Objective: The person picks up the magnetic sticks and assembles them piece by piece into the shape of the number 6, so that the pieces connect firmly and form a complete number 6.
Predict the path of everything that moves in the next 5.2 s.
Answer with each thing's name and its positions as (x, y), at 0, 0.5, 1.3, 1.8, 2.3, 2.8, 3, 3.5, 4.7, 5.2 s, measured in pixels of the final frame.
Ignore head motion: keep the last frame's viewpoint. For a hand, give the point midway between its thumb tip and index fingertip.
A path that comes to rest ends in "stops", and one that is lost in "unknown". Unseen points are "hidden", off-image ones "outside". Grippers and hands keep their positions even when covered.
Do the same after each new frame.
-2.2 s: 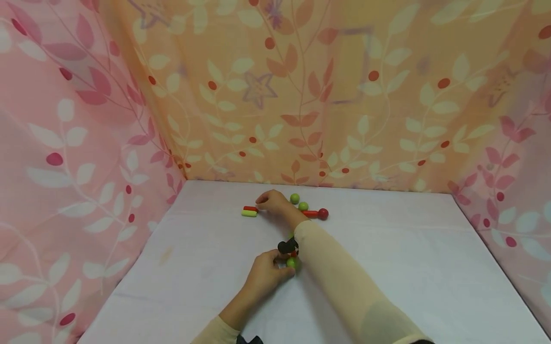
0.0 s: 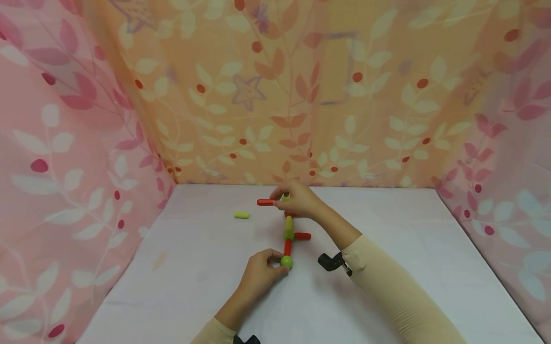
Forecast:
red magnetic stick: (266, 203) (291, 220) (307, 253) (305, 262) (302, 264) stops
left hand: (286, 266) (286, 266) (286, 266) (286, 266) (287, 267) (286, 266) (286, 265) (291, 239) (302, 238) (303, 240)
right hand: (272, 203) (298, 222) (313, 255) (311, 263) (309, 265) (309, 266) (309, 266) (309, 265) stops

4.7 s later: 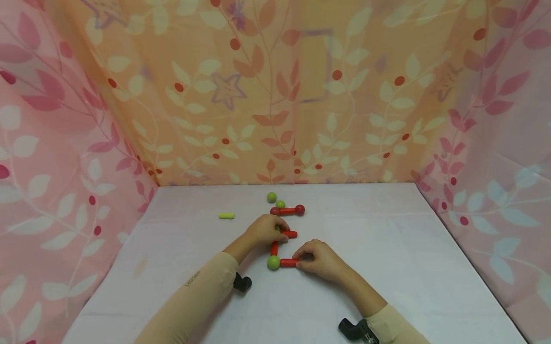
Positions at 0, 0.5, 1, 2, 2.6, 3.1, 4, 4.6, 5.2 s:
green magnetic ball: (281, 204) (281, 204) (281, 204) (281, 204) (278, 205) (279, 201) (297, 213) (305, 229) (305, 237)
right hand: (294, 263) (297, 260) (295, 215) (276, 203) (276, 205) (278, 200) (296, 212) (305, 228) (304, 236)

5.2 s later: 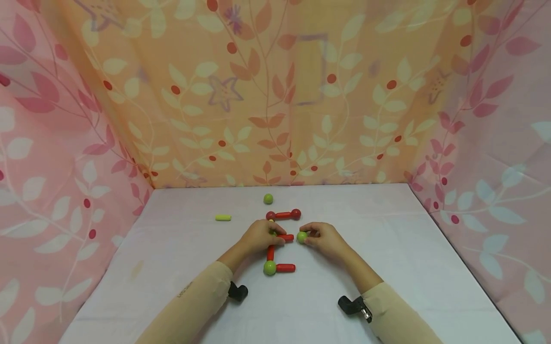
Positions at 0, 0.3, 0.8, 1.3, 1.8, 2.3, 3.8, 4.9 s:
yellow-green magnetic stick: (223, 218) (223, 218) (223, 218) (223, 218) (224, 218) (225, 218) (247, 220) (286, 247)
left hand: (285, 240) (285, 240) (284, 240) (273, 227) (239, 214) (221, 214) (242, 222) (282, 249)

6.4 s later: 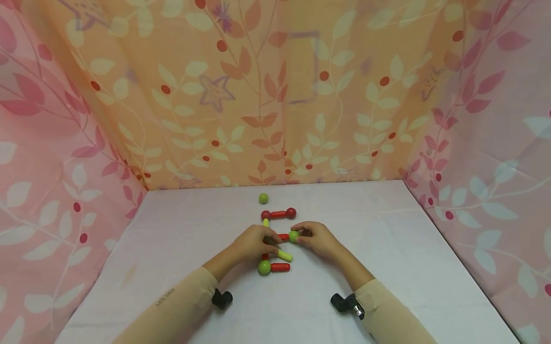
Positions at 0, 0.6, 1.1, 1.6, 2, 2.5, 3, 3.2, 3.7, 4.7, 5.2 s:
yellow-green magnetic stick: (284, 255) (284, 255) (284, 255) (284, 255) (284, 255) (284, 255) (283, 256) (282, 255) (286, 252) (299, 246) (298, 249)
left hand: (279, 250) (278, 236) (278, 241) stops
right hand: (293, 236) (293, 236) (293, 235) (292, 234) (288, 239) (284, 251) (283, 257) (282, 258) (286, 256) (301, 251) (298, 253)

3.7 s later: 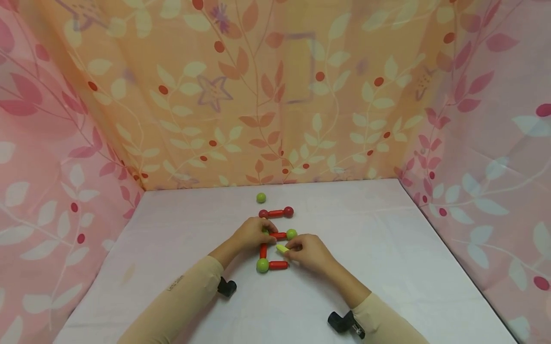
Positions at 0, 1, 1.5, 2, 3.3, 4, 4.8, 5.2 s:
yellow-green magnetic stick: (284, 250) (297, 244) (296, 247) stops
left hand: (276, 238) (276, 238) (276, 240) (276, 240) (274, 243) (276, 265) stops
right hand: (284, 254) (299, 249) (296, 251) (293, 253) (293, 253) (295, 252) (295, 246) (282, 212)

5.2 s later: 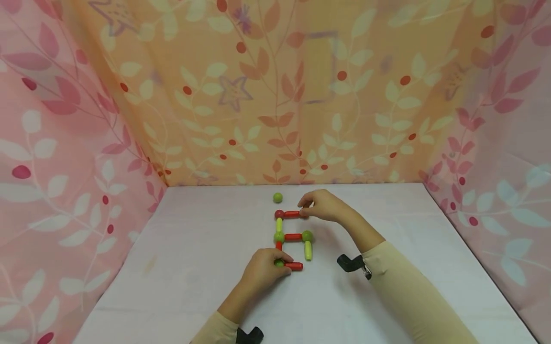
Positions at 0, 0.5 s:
right hand: (298, 213) (283, 191)

